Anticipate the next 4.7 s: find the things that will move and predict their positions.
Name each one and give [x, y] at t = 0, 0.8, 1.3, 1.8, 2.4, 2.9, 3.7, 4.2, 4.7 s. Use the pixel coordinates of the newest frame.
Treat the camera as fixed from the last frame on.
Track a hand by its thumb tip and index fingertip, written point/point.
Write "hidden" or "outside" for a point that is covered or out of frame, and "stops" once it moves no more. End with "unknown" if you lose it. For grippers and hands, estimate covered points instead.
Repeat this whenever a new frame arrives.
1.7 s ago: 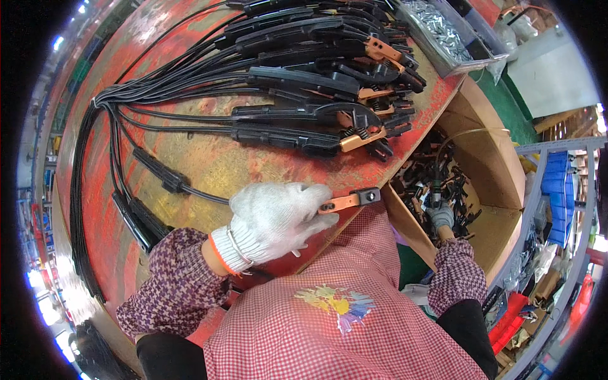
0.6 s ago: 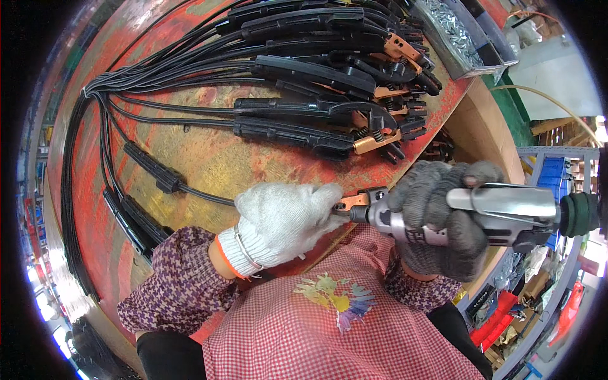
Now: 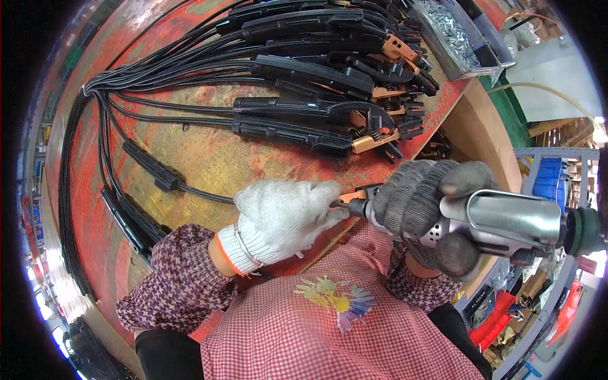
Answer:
silver pneumatic screwdriver: [480, 220] [485, 234] [482, 231] [506, 203] [512, 209] [457, 187] [434, 205] stops
copper and black electrode clamp: [354, 195] [353, 197] [345, 194] [362, 192] [381, 190] [365, 210] [413, 113] [404, 133] [404, 133]
black cable with plastic handle: [153, 166] [154, 165] [158, 163] [187, 112] [174, 132] [206, 147] [329, 86] [274, 119] [274, 119]
black cable with plastic handle: [143, 217] [143, 217] [143, 217] [143, 217] [143, 217] hidden hidden [151, 216] [162, 197]
left hand: [334, 220]/[331, 196] [340, 217]/[332, 194] [338, 212]/[333, 190] [390, 186]/[377, 166] [373, 202]/[364, 182] [208, 162]/[205, 138] [278, 182]/[310, 132] [246, 280]/[246, 264] [304, 221]/[317, 199]
right hand: [440, 251]/[444, 181] [466, 241]/[467, 187] [432, 236]/[438, 198] [512, 190]/[513, 163] [489, 212]/[494, 178] [443, 197]/[451, 197] [440, 135]/[447, 115] [280, 223]/[277, 202] [341, 219]/[343, 207]

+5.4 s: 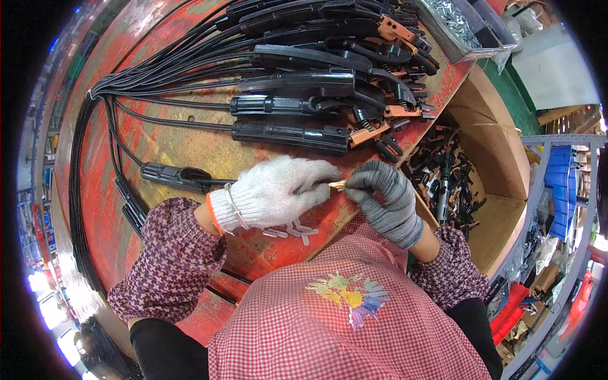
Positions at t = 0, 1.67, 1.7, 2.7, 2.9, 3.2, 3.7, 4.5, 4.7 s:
copper and black electrode clamp: hidden hidden hidden hidden hidden [430, 165] [403, 213] [362, 209] [356, 214]
small silver metal sleeve: hidden hidden hidden [334, 188] [330, 189] [338, 186] [344, 203] [346, 209] hidden
left hand: [327, 194]/[334, 176] [335, 185]/[328, 188] [335, 185]/[328, 188] [328, 186]/[320, 193] [326, 187]/[317, 195] [331, 185]/[324, 191] [326, 205]/[331, 192] [326, 215]/[338, 196] [325, 222]/[329, 211]
right hand: [349, 196]/[349, 188] [339, 195]/[341, 175] [338, 196]/[340, 176] [405, 182]/[413, 178] [401, 185]/[408, 184] [434, 172]/[436, 170] [383, 223]/[393, 160] [348, 226]/[353, 200] [352, 223]/[349, 201]

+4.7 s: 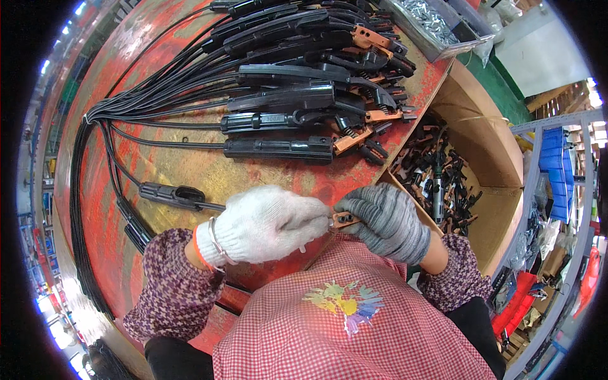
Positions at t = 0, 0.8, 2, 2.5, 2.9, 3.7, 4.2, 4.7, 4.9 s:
silver pneumatic screwdriver: [438, 195] [438, 195] [438, 195] [444, 183] [490, 151] [465, 117] [501, 138] [478, 155] [497, 133]
copper and black electrode clamp: [348, 219] [333, 204] [314, 201] [347, 190] [345, 184] [333, 191] [344, 186] [339, 194] [341, 196]
black cable with plastic handle: [172, 196] [174, 200] [195, 185] [175, 194] [177, 193] [175, 187] stops
left hand: [316, 229]/[320, 218] [308, 216]/[298, 208] [322, 210]/[321, 183] [331, 206]/[327, 179] [335, 201]/[327, 176] [334, 196]/[326, 180] [332, 200]/[331, 179] [335, 200]/[324, 184] [332, 204]/[331, 182]
right hand: [344, 228]/[340, 207] [336, 208]/[327, 186] [455, 182]/[466, 183] [435, 192]/[446, 183] [511, 142]/[494, 120] [395, 181]/[402, 136] [441, 189]/[444, 133] [405, 209]/[421, 158] [443, 214]/[447, 153]

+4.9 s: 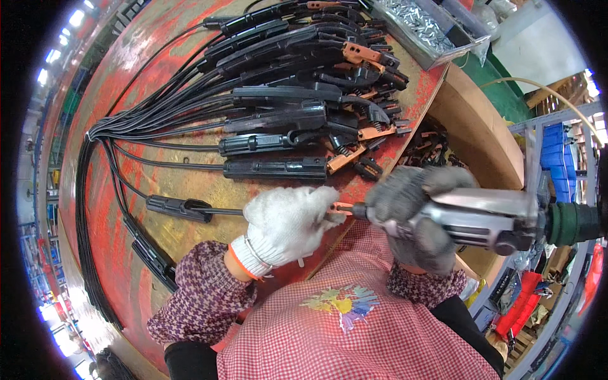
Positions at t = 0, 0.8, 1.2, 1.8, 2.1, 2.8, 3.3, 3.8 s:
silver pneumatic screwdriver: [470, 218] [436, 188] hidden hidden hidden hidden hidden hidden
copper and black electrode clamp: [343, 208] [373, 136] [364, 137] [358, 139] [361, 145] [378, 141] stops
black cable with plastic handle: [179, 208] [186, 141] [207, 140] [270, 130] [297, 140] [263, 145] stops
black cable with plastic handle: [150, 243] [150, 243] [150, 243] [150, 243] [150, 243] [150, 237] [149, 231] [149, 224]
left hand: [331, 222]/[330, 200] [353, 164]/[360, 135] [194, 172]/[180, 136] [247, 150]/[234, 130] [291, 176]/[280, 141] [255, 292]/[246, 273] [253, 275]/[235, 257] [259, 226]/[270, 197]
right hand: [432, 246]/[441, 182] [424, 199]/[437, 194] [440, 150]/[447, 142] [368, 131]/[372, 108] [368, 137]/[373, 113] [303, 248]/[292, 232] [279, 240]/[276, 220] [314, 223]/[308, 209]

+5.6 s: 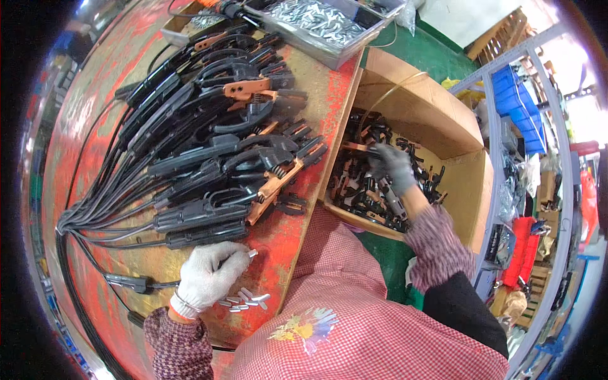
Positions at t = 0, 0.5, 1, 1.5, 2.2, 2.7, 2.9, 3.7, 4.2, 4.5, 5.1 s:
silver pneumatic screwdriver: [388, 193] [388, 193] [388, 193] [388, 193] [385, 183] [403, 201] [326, 260] [357, 265] [354, 252] [437, 225] [392, 181]
copper and black electrode clamp: [361, 148] [327, 234] [283, 264] [258, 252] [267, 249] [272, 232] [260, 244] [267, 241] [263, 248] [277, 250] [255, 205]
black cable with plastic handle: [130, 283] [124, 294] [119, 304] [121, 294] [117, 306] [120, 287] [121, 291] [121, 289] [120, 291] [118, 294] [111, 271]
small silver metal sleeve: [253, 254] [247, 261] [251, 278] hidden hidden hidden hidden hidden hidden hidden hidden
left hand: [245, 258]/[243, 257] [235, 270]/[244, 261] [241, 288]/[245, 267] [235, 280]/[227, 267] [263, 272]/[246, 249] [265, 254]/[249, 234] [265, 260]/[251, 238] [266, 257]/[252, 241] [268, 262]/[257, 244] [269, 271]/[255, 249] [232, 257]/[215, 231]
right hand: [378, 145]/[372, 149] [318, 255]/[319, 227] [276, 282]/[273, 255] [265, 263]/[254, 237] [377, 190]/[384, 175] [448, 160]/[409, 109] [337, 233]/[298, 171] [330, 271]/[312, 215] [277, 296]/[279, 238] [408, 238]/[401, 191] [384, 188]/[396, 183]

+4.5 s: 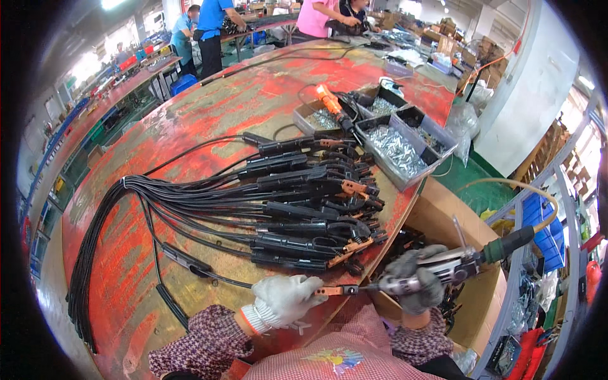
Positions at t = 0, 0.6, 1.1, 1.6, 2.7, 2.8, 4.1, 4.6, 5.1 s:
silver pneumatic screwdriver: [439, 271] [417, 293] stops
copper and black electrode clamp: [335, 290] [341, 252] stops
black cable with plastic handle: [187, 261] [196, 244] stops
black cable with plastic handle: [172, 306] [172, 306] [188, 297] [208, 279] [215, 283] [215, 282] [212, 283] [212, 278] [212, 276]
left hand: [324, 302]/[320, 285] [306, 281]/[314, 255] [248, 335]/[247, 327] [282, 310]/[277, 299] [297, 303]/[304, 289] [298, 304]/[306, 289] [307, 295]/[308, 296] [308, 293]/[303, 295] [311, 292]/[311, 300]
right hand: [423, 272]/[423, 252] [408, 296]/[419, 295] [360, 283]/[362, 266] [315, 314]/[318, 311] [326, 316]/[327, 310] [327, 311]/[329, 306] [317, 296]/[312, 289] [318, 294]/[311, 287] [343, 287]/[356, 279]

